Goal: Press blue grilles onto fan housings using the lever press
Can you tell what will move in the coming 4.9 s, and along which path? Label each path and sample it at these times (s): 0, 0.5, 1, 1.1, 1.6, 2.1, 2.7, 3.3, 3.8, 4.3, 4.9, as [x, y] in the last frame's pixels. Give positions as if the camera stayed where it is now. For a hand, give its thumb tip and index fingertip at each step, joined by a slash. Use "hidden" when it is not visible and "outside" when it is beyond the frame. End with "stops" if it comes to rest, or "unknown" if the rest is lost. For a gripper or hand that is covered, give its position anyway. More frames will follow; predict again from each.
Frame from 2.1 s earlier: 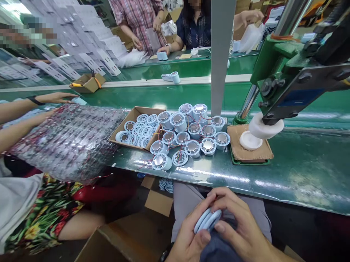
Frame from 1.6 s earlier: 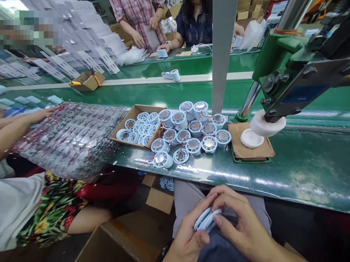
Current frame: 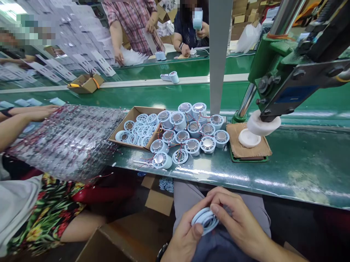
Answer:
light blue round grille: [203, 218] [201, 217] [202, 219] [202, 219] [201, 221] [203, 217] [206, 223] [202, 223] [202, 221] [205, 223] [135, 245]
light blue round grille: [205, 220] [202, 214] [203, 216] [203, 216] [202, 218] [203, 215] [208, 226] [204, 226] [204, 224] [207, 226] [136, 243]
light blue round grille: [207, 222] [203, 211] [204, 213] [204, 214] [203, 215] [204, 213] [210, 229] [207, 230] [206, 227] [208, 229] [171, 208]
left hand: [196, 223]/[208, 198] [189, 192]/[207, 186] [187, 196]/[207, 187] [186, 199]/[207, 189] [203, 216]/[208, 193] [203, 208]/[204, 195] [211, 231]/[210, 194] [211, 228]/[217, 203] [211, 225]/[217, 203] [211, 226]/[218, 205] [132, 230]/[146, 220]
right hand: [209, 202]/[213, 220] [207, 230]/[200, 193] [206, 231]/[201, 198] [206, 232]/[202, 199] [208, 230]/[202, 198] [209, 220]/[202, 199] [222, 221]/[215, 220] [209, 218]/[215, 229] [210, 219]/[214, 227] [210, 205]/[213, 228] [170, 203]/[171, 204]

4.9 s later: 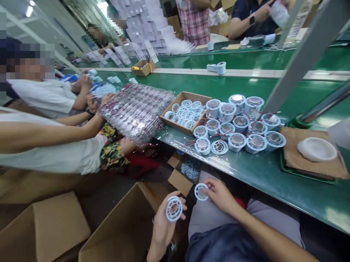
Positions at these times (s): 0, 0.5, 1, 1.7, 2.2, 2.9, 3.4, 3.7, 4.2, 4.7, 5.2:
light blue round grille: [173, 210] [174, 202] [211, 205] [250, 214] [251, 213] [245, 210] [219, 196] [212, 197] [217, 200] [236, 205] [274, 206]
light blue round grille: [174, 208] [175, 201] [213, 206] [250, 215] [251, 214] [245, 211] [238, 191] [232, 162] stops
left hand: [173, 197]/[182, 193] [168, 193]/[179, 187] [200, 190]/[217, 186] [234, 196]/[249, 189] [239, 202]/[245, 187] [231, 197]/[245, 185] [208, 185]/[220, 180] [199, 183]/[217, 178] [210, 189]/[223, 180] [221, 192]/[236, 183] [278, 209]/[268, 184]
right hand: [202, 188]/[202, 189] [189, 188]/[187, 178] [214, 220]/[213, 191] [253, 242]/[246, 197] [253, 226]/[250, 195] [252, 228]/[245, 190] [237, 198]/[237, 176] [233, 166]/[235, 153] [239, 208]/[234, 183] [236, 219]/[229, 189] [271, 217]/[274, 191]

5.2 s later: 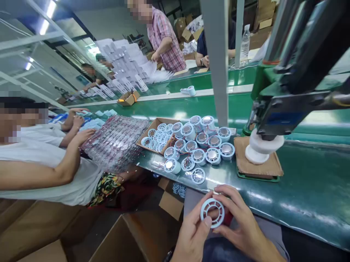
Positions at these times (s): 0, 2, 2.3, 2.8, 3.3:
light blue round grille: [212, 213] [165, 201] [170, 205] [173, 211] hidden
left hand: [210, 215]/[213, 193] [149, 199]/[158, 208] [153, 198]/[162, 210] [168, 203]/[170, 209] [150, 176]/[153, 178]
right hand: [213, 224]/[212, 199] [170, 209]/[168, 190] [170, 218]/[172, 191] [192, 221]/[181, 195] [207, 189]/[202, 181]

